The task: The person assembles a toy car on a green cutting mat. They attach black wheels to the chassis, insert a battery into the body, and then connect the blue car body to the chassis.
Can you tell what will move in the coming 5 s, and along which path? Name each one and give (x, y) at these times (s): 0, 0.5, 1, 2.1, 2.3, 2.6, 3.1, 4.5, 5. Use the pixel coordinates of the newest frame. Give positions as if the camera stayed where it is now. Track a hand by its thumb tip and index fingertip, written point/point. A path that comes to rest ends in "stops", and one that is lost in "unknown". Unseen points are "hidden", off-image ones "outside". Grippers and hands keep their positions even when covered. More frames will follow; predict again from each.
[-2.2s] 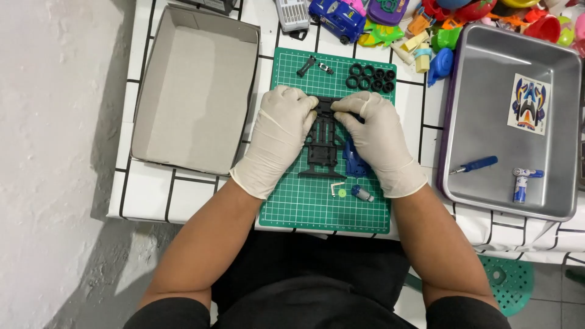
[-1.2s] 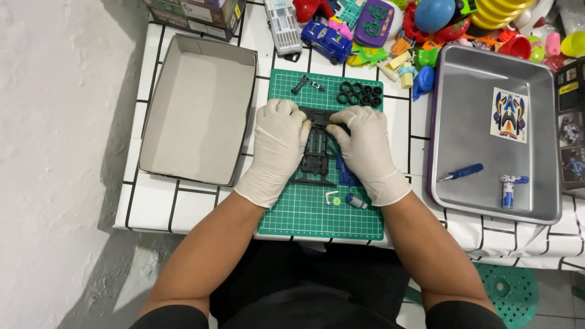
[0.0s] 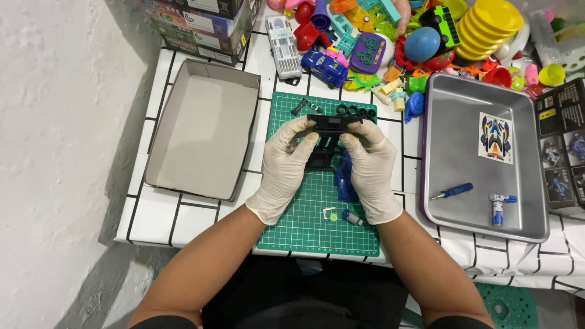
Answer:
black toy car chassis: (327, 143) (328, 145) (324, 149) (328, 154) (324, 155) (319, 160) (318, 154) (319, 171) (319, 168)
left hand: (317, 133)/(314, 122) (321, 136)/(316, 124) (318, 132)/(316, 123) (319, 131)/(316, 125) (319, 132)/(315, 128) (324, 135)/(317, 130) (317, 130)/(315, 125) (331, 151)/(326, 139) (327, 147)/(324, 138)
right hand: (342, 134)/(350, 123) (337, 135)/(346, 126) (335, 136)/(344, 128) (353, 124)/(358, 106) (335, 138)/(348, 105) (329, 149)/(329, 120) (335, 141)/(336, 125) (327, 148)/(323, 136) (327, 147)/(322, 134)

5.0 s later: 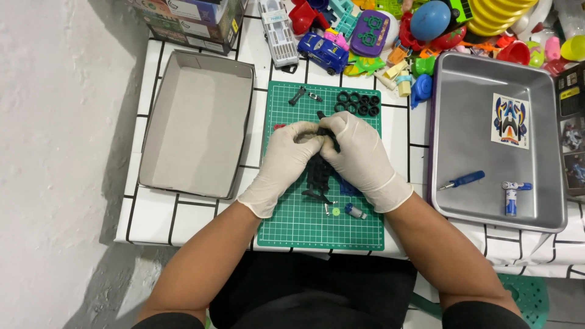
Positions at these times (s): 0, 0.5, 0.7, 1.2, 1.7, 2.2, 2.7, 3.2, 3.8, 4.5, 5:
black toy car chassis: (319, 162) (319, 160) (319, 162) (318, 163) (322, 153) (317, 144) (317, 151) (315, 153) (298, 136) (301, 138) (304, 142)
small silver metal contact: (313, 95) (313, 95) (313, 95) (313, 95) (313, 95) (313, 95) (313, 95) (313, 95) hidden hidden (331, 113)
left hand: (327, 139)/(324, 129) (326, 139)/(324, 129) (328, 140)/(326, 129) (326, 141)/(326, 128) (319, 134)/(318, 123) (310, 125)/(309, 110) (316, 127)/(312, 115) (310, 126)/(309, 120) (285, 114)/(281, 108) (289, 114)/(287, 109) (294, 117)/(293, 113)
right hand: (327, 139)/(322, 125) (329, 140)/(323, 122) (326, 141)/(321, 127) (327, 139)/(321, 125) (369, 108)/(362, 91) (357, 113)/(351, 95) (326, 128)/(340, 102) (325, 131)/(338, 103) (325, 102)/(318, 92) (327, 103)/(324, 99) (327, 116)/(331, 101)

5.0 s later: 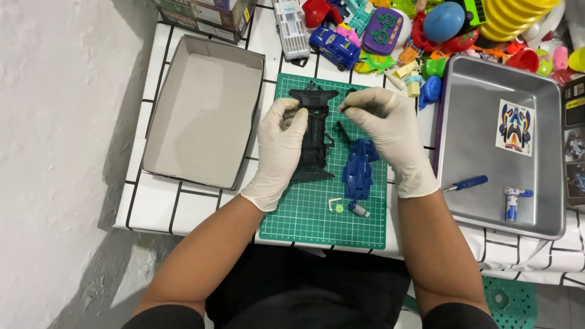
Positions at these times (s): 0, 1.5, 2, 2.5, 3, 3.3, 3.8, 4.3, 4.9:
small silver metal contact: (343, 109) (325, 114) (322, 115) (321, 115) hidden hidden hidden hidden hidden
left hand: (304, 111)/(304, 107) (313, 116)/(313, 112) (312, 116)/(312, 111) (311, 116)/(311, 110) (310, 112)/(310, 106) (314, 115)/(314, 109) stops
right hand: (338, 111)/(343, 96) (331, 113)/(330, 113) (328, 111)/(329, 114) (327, 111)/(328, 113) (338, 114)/(334, 95) (329, 122)/(330, 93) stops

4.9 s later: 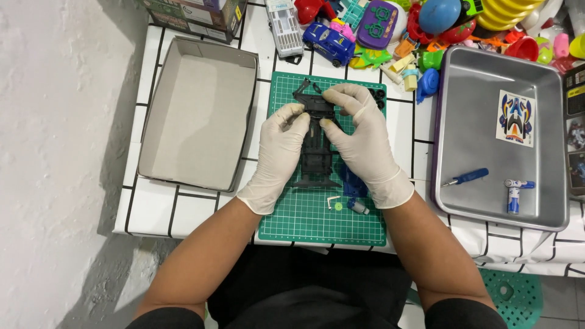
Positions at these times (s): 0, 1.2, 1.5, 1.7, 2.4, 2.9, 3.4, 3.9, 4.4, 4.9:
black toy car chassis: (315, 142) (306, 129) (306, 129) (308, 130) (316, 136) stops
small black plastic cover: hidden (337, 126) (347, 111) (353, 101) (341, 101) (326, 108) (323, 109) (322, 109) (321, 110) (317, 108)
left hand: (309, 114)/(311, 109) (289, 106)/(288, 98) (291, 106)/(288, 98) (293, 108)/(291, 99) (306, 112)/(306, 104) (309, 112)/(309, 104) (309, 112)/(309, 103) (307, 109)/(312, 106) (317, 109)/(313, 106) (312, 109)/(309, 106)
right hand: (324, 121)/(327, 94) (341, 134)/(343, 130) (352, 107)/(351, 105) (355, 100)/(357, 100) (339, 112)/(346, 94) (327, 117)/(330, 101) (325, 118)/(327, 103) (326, 117)/(329, 102) (325, 117)/(328, 104) (326, 114)/(324, 101)

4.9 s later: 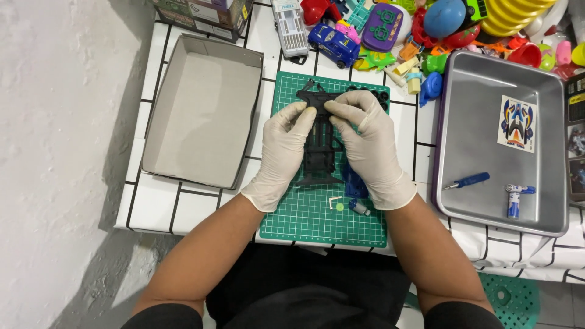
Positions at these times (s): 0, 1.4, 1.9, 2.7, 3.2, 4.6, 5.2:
black toy car chassis: (319, 140) (325, 136) (323, 135) (320, 138) (322, 133) (322, 143) (346, 123)
left hand: (316, 109)/(313, 107) (323, 123)/(319, 109) (318, 119)/(313, 107) (316, 112)/(311, 109) (316, 111)/(312, 104) (317, 113)/(317, 105) (272, 96)/(281, 79)
right hand: (330, 115)/(329, 102) (337, 121)/(346, 108) (335, 125)/(345, 108) (331, 116)/(337, 108) (329, 119)/(334, 109) (331, 124)/(332, 95) (362, 106)/(367, 81)

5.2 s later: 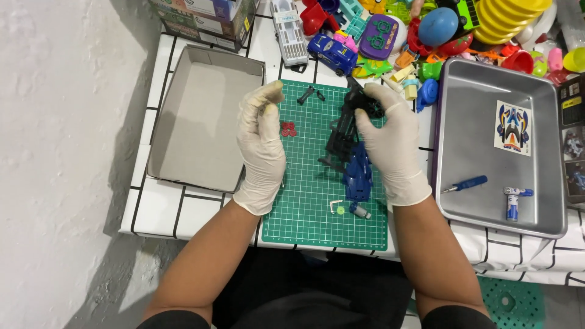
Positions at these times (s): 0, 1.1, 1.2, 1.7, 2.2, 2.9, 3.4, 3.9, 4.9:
black toy car chassis: (345, 128) (319, 150) stops
small white plastic pin: (336, 201) (336, 201) (336, 201) (336, 201) (336, 201) (335, 206) (348, 212) (342, 224) hidden
left hand: (273, 102)/(281, 86) (299, 112)/(314, 111) (302, 114)/(316, 114) (312, 120)/(315, 119) (319, 123)/(318, 123) (320, 125)/(319, 125) (344, 218)/(348, 203) (336, 223)/(343, 223) (309, 189)/(305, 176)
right hand: (360, 111)/(364, 88) (337, 119)/(339, 105) (351, 106)/(355, 107) (372, 138)/(367, 144) (340, 216)/(338, 206) (337, 217)/(337, 218) (355, 215)/(358, 215) (345, 225)/(353, 223) (336, 183)/(337, 178)

